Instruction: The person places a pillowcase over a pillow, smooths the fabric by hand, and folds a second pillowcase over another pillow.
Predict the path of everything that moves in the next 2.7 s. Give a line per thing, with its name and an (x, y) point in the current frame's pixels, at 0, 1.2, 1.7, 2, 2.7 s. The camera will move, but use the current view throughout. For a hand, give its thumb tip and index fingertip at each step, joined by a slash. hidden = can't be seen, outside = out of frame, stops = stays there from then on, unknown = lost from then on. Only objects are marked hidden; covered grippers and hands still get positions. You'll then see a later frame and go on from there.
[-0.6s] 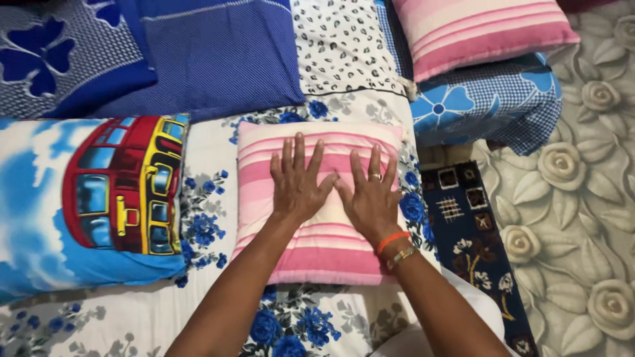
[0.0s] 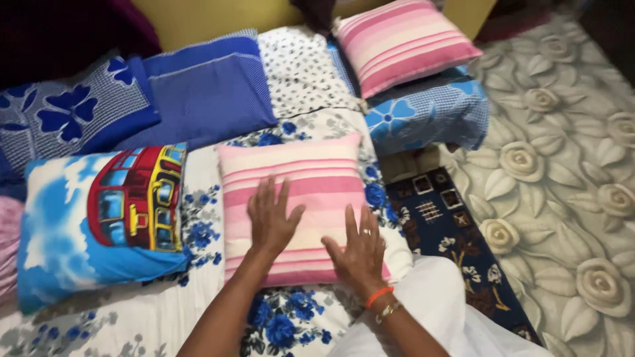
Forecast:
pink striped cushion: (296, 210) (318, 232) (321, 155) (312, 52) (306, 56)
left hand: (300, 208)/(283, 180) (271, 256)/(240, 231) (282, 206)/(240, 168) (284, 103)/(250, 76) (295, 184)/(288, 164)
right hand: (323, 240)/(348, 206) (367, 246)/(376, 232) (388, 199)/(406, 163) (385, 148)/(433, 101) (348, 305)/(349, 258)

